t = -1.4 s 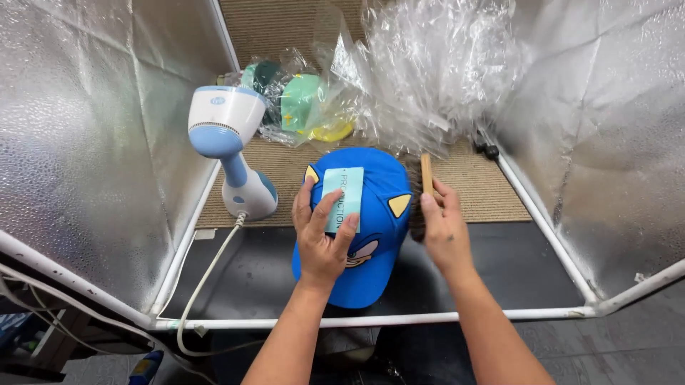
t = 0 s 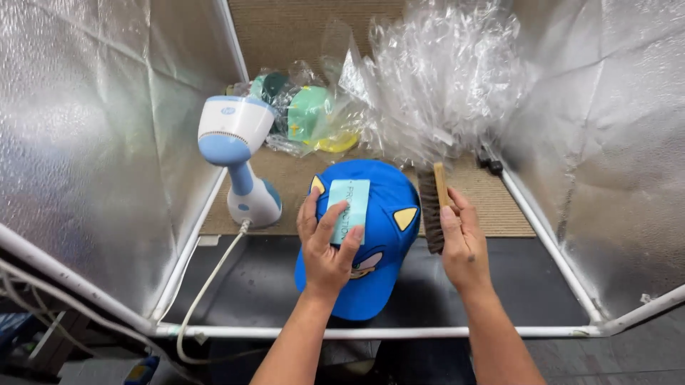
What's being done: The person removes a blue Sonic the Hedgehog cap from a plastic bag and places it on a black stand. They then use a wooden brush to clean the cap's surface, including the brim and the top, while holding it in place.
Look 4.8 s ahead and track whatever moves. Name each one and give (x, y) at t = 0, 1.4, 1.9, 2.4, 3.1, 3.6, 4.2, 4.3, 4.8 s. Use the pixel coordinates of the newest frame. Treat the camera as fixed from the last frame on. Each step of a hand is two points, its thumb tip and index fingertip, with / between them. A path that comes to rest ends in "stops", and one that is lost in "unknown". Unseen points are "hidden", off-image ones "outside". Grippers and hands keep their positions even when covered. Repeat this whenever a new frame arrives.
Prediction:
blue Sonic cap: (359, 235) (360, 237) (361, 233) (352, 220) (357, 218) (359, 218) (358, 224) stops
wooden brush: (436, 206) (444, 208) (407, 185) (437, 219) (398, 254) (413, 245) (400, 189) (386, 176) (421, 182)
left hand: (362, 225)/(347, 202) (360, 226)/(347, 202) (362, 228)/(346, 202) (330, 199)/(323, 172) (324, 168)/(329, 168) (343, 170)/(336, 167) (345, 173)/(335, 170) (345, 172)/(334, 169) (357, 176)/(333, 164)
right hand: (445, 206)/(446, 190) (445, 208)/(449, 192) (418, 183)/(419, 168) (456, 219)/(443, 212) (393, 279)/(419, 246) (413, 255)/(433, 231) (405, 190)/(407, 165) (394, 179)/(394, 160) (430, 166)/(409, 170)

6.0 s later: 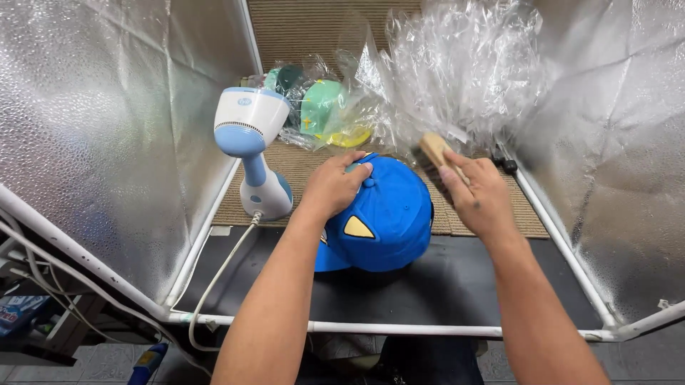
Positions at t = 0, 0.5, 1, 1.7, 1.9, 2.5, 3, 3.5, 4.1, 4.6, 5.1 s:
wooden brush: (445, 165) (428, 176) (413, 206) (447, 186) (432, 228) (359, 285) (417, 221) (404, 235) (389, 192) (408, 177) (420, 171)
right hand: (442, 173)/(446, 157) (430, 197)/(430, 175) (427, 220)/(424, 195) (441, 203)/(455, 176) (417, 245)/(455, 212) (372, 302)/(379, 273) (426, 250)/(435, 219) (413, 263)/(413, 236) (408, 209)/(402, 188) (422, 194)/(422, 178) (419, 170)/(414, 162)

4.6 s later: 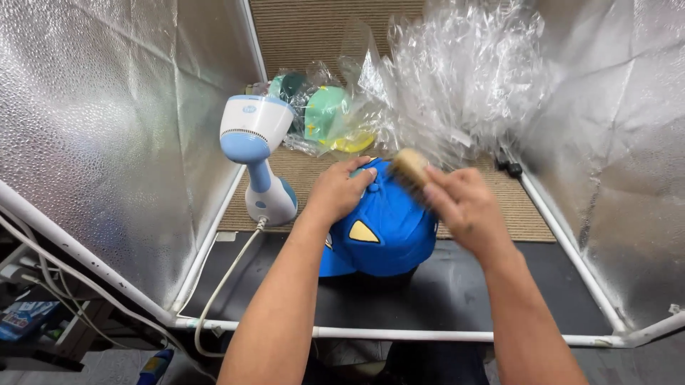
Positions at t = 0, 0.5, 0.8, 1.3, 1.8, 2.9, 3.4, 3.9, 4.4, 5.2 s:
wooden brush: (415, 180) (427, 174) (425, 173) (451, 248) (453, 214) (458, 201) (440, 244) (455, 220) (434, 238) (401, 200)
left hand: (372, 172)/(370, 159) (372, 172)/(369, 158) (345, 192)/(325, 177) (351, 195)/(352, 168) (400, 183)/(384, 166) (393, 184)/(391, 171) (398, 185)/(391, 172) (397, 186)/(389, 173) (396, 183)/(392, 170) (383, 168)/(384, 170)
right hand: (429, 197)/(429, 181) (426, 173)/(420, 165) (434, 159)/(421, 168) (471, 248)/(463, 235) (458, 223)/(465, 196) (452, 215)/(460, 190) (449, 258)/(462, 228) (455, 235)/(459, 209) (444, 241)/(450, 210) (418, 220)/(421, 191)

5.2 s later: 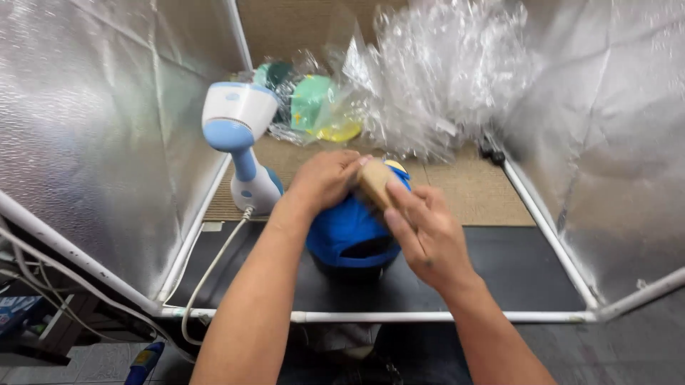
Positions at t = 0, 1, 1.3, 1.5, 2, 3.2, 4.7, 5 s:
blue Sonic cap: (358, 215) (361, 225) (352, 221) (365, 227) stops
wooden brush: (382, 192) (425, 215) (427, 244) (446, 218) (376, 265) (371, 252) (423, 248) (373, 251)
left hand: (365, 162)/(367, 164) (336, 191)/(318, 174) (323, 172)/(326, 156) (364, 171)/(357, 157) (369, 177)/(363, 165) (356, 166)/(355, 157) stops
right hand: (399, 211)/(401, 184) (439, 205)/(430, 203) (444, 238)/(442, 222) (449, 228)/(457, 211) (378, 299)/(387, 271) (385, 277)/(379, 243) (408, 280)/(432, 246) (386, 281)/(390, 252)

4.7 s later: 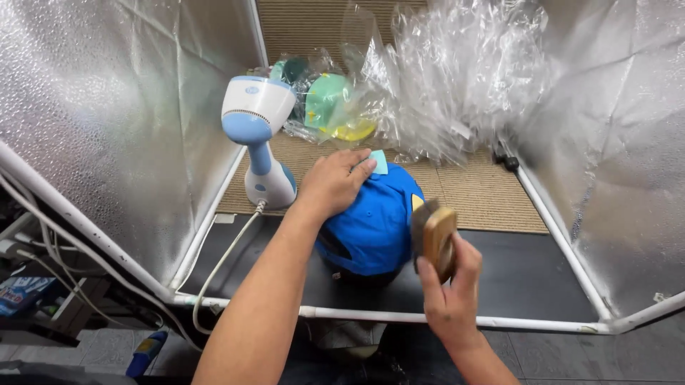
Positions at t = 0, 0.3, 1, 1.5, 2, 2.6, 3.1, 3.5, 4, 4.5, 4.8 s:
blue Sonic cap: (372, 219) (373, 215) (374, 214) (371, 213) (376, 211) (381, 221) (386, 227) (385, 224) (381, 224) stops
wooden brush: (435, 242) (386, 242) (392, 258) (422, 177) (432, 175) (406, 189) (435, 196) (431, 190) (466, 240) (423, 266) (396, 268)
left hand: (373, 158)/(370, 148) (372, 159)/(369, 148) (373, 160)/(370, 148) (369, 155)/(365, 145) (349, 185)/(328, 165) (378, 156)/(374, 150) (372, 155)/(373, 153) stops
right hand: (418, 273)/(444, 241) (397, 272)/(403, 243) (399, 292)/(408, 259) (424, 178)/(424, 169) (446, 165)/(435, 162) (422, 210)/(423, 184) (440, 185)/(436, 171) (439, 190)/(439, 172) (470, 253)/(467, 234) (439, 283)/(431, 255) (419, 277)/(426, 246)

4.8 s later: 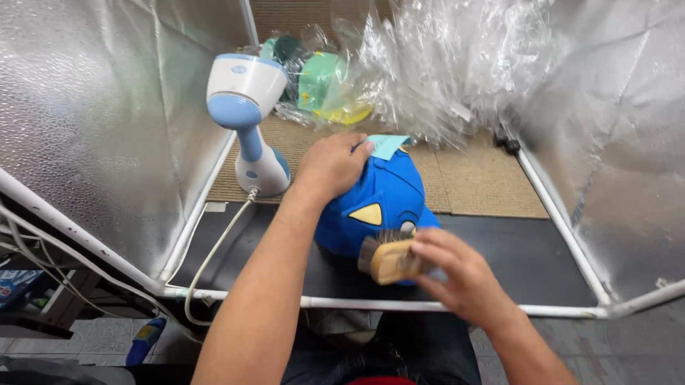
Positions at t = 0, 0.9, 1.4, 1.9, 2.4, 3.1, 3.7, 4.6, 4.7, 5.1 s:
wooden brush: (395, 259) (446, 207) (448, 194) (454, 178) (425, 128) (418, 275) (339, 273) (323, 259) (342, 263) (444, 251)
left hand: (366, 143)/(366, 137) (324, 138)/(326, 127) (363, 138)/(360, 129) (339, 130)/(338, 133) (344, 132)/(338, 139) (331, 265)/(335, 247) (281, 264)/(330, 258) (317, 269)/(334, 252) (324, 269)/(331, 250) (334, 268)/(332, 247)
right hand: (418, 268)/(425, 235) (448, 221)/(462, 195) (452, 204)/(467, 177) (465, 169)/(462, 156) (402, 141)/(430, 117) (427, 297)/(418, 264) (345, 298)/(339, 271) (326, 282)/(323, 259) (350, 286)/(344, 260) (447, 276)/(447, 249)

